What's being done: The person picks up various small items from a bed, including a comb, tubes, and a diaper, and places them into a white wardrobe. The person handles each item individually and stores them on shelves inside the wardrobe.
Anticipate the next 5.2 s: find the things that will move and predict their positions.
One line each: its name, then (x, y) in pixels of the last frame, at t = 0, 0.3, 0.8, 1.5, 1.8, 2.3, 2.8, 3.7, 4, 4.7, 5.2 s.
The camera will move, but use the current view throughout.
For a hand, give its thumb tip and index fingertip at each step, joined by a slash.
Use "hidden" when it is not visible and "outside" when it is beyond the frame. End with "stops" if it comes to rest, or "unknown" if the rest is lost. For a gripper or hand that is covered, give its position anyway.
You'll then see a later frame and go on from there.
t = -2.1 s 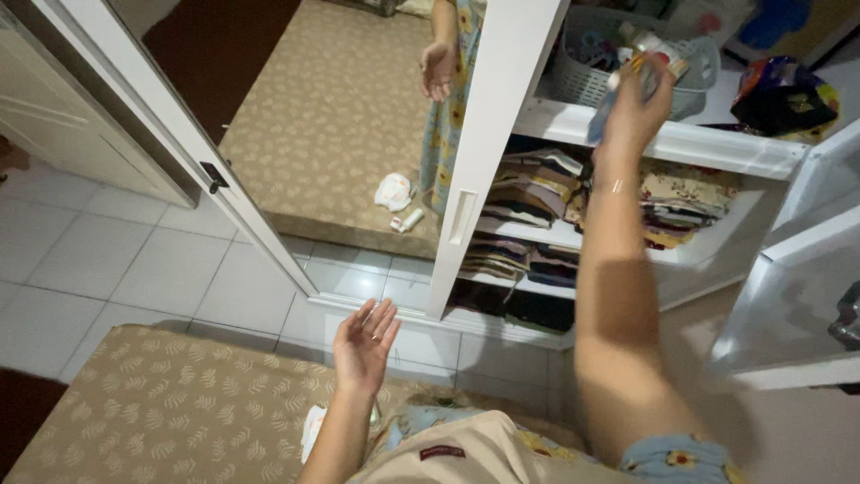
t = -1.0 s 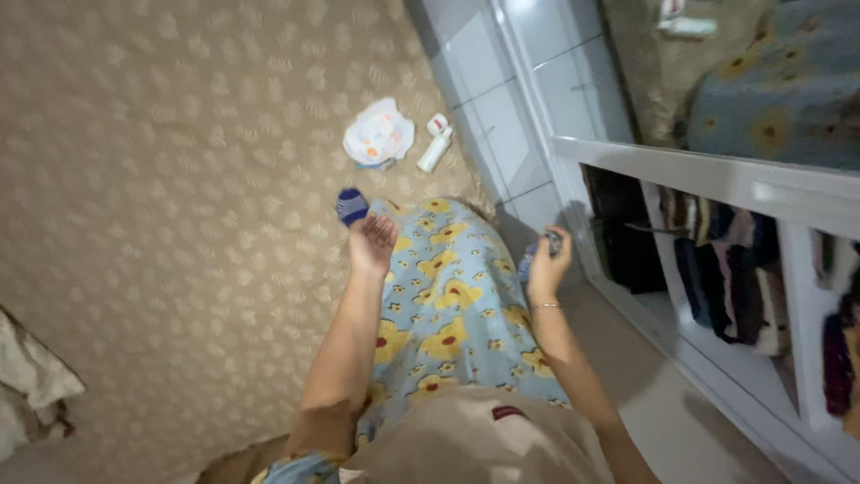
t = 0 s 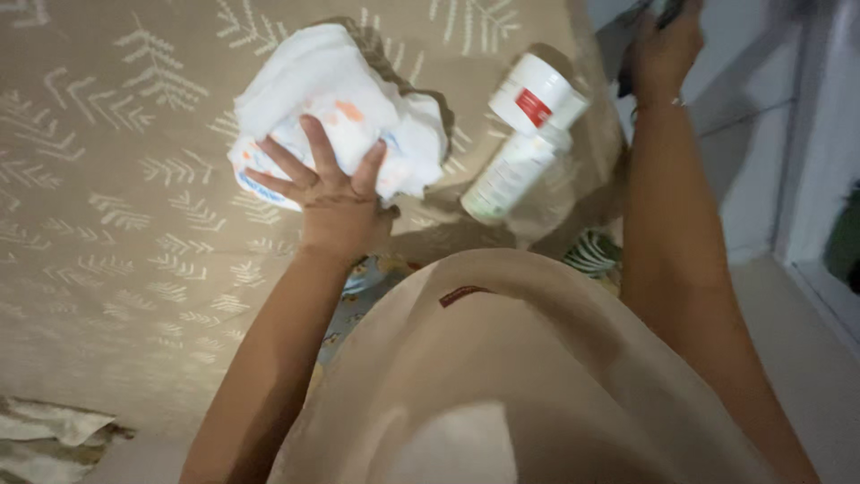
white patterned diaper: (339, 118) (340, 122) (314, 146) hidden hidden hidden hidden hidden hidden hidden hidden
small translucent blue bottle: (645, 40) (645, 27) (684, 330) hidden hidden hidden hidden hidden hidden hidden hidden
left hand: (381, 194)/(386, 140) (391, 198)/(391, 147) (337, 195)/(342, 136) outside unknown
right hand: (647, 19)/outside outside (695, 315)/(714, 297) unknown

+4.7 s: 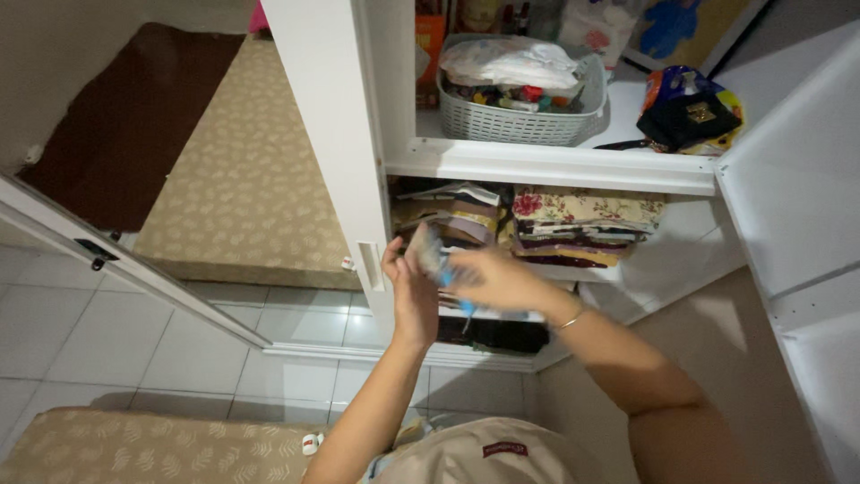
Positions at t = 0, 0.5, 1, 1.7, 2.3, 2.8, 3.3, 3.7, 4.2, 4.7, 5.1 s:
white lotion bottle: (324, 458) (324, 458) (324, 458) (306, 477) outside outside (386, 355) (576, 281) (624, 307) (672, 131) (601, 53)
small white jar with red label: (312, 444) (312, 444) (312, 444) (324, 441) (255, 476) outside (268, 339) (435, 249) (514, 62) (506, 65) (506, 65)
small blue comb: (451, 282) hidden hidden hidden hidden hidden hidden hidden (600, 67) (600, 67) hidden
small translucent blue bottle: (433, 255) (609, 105) (385, 370) (442, 446) (345, 454) (287, 461) (428, 431) (515, 336) (558, 357) (618, 357) (668, 357)
white inner wardrobe door: (804, 249) (804, 249) (804, 249) (804, 249) (804, 249) (804, 249) (804, 249) (787, 217) outside stops
left hand: (399, 260)/(404, 241) (343, 286)/(346, 269) (250, 478)/(254, 472) (352, 451)/(332, 436) outside/(266, 481) outside (284, 347)/(280, 320) (452, 271)/(439, 224) (509, 98)/(516, 53) (495, 128)/(487, 93) (467, 147)/(468, 123)
right hand: (453, 283)/(450, 268) (601, 54)/(611, 55) (368, 347)/(359, 352) (443, 429)/(439, 434) (340, 443)/(339, 420) (280, 450)/(263, 438) (392, 396)/(400, 365) (528, 305)/(544, 292) (573, 322)/(602, 304) (609, 167)/(639, 154) (589, 62)/(629, 54)

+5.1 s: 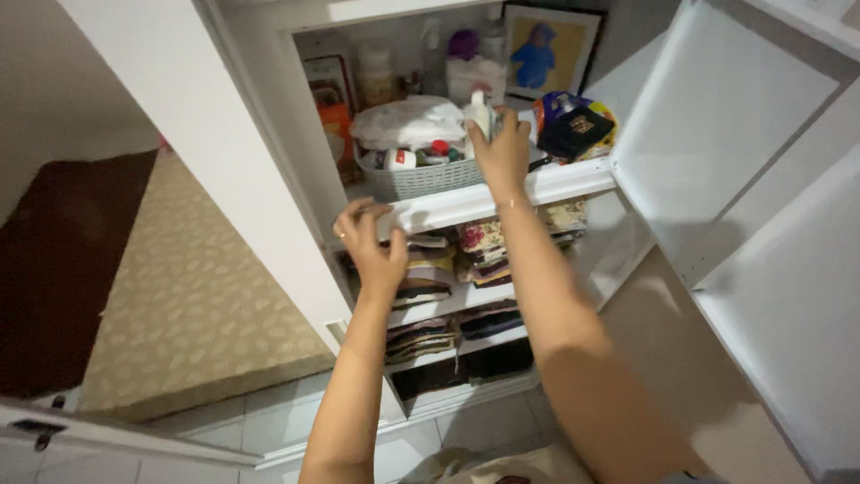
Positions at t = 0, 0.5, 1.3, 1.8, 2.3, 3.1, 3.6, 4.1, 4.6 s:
small translucent blue bottle: (621, 355) (672, 337) (521, 304) (413, 215) (351, 155) (458, 371) (483, 400) (577, 255) (634, 183)
white inner wardrobe door: (766, 215) (806, 241) (428, 149) (454, 119) (465, 132) (458, 149) stops
black-headed keys on a ring: (614, 391) (614, 391) (614, 391) (614, 391) (334, 157) (365, 170) stops
left hand: (392, 227)/(386, 208) (417, 258)/(421, 254) (402, 278)/(355, 239) (408, 228)/(359, 197) (404, 253)/(360, 211) (448, 379)/(449, 355) (443, 387)/(446, 376) (408, 287)/(398, 267) (421, 245)/(398, 220)
right hand: (473, 128)/(502, 114) (706, 312)/(735, 322) (514, 292)/(531, 279) (395, 211)/(412, 202) (365, 171)/(353, 157) (467, 355)/(466, 348) (490, 388)/(499, 375) (565, 263)/(596, 247) (623, 191)/(645, 174)

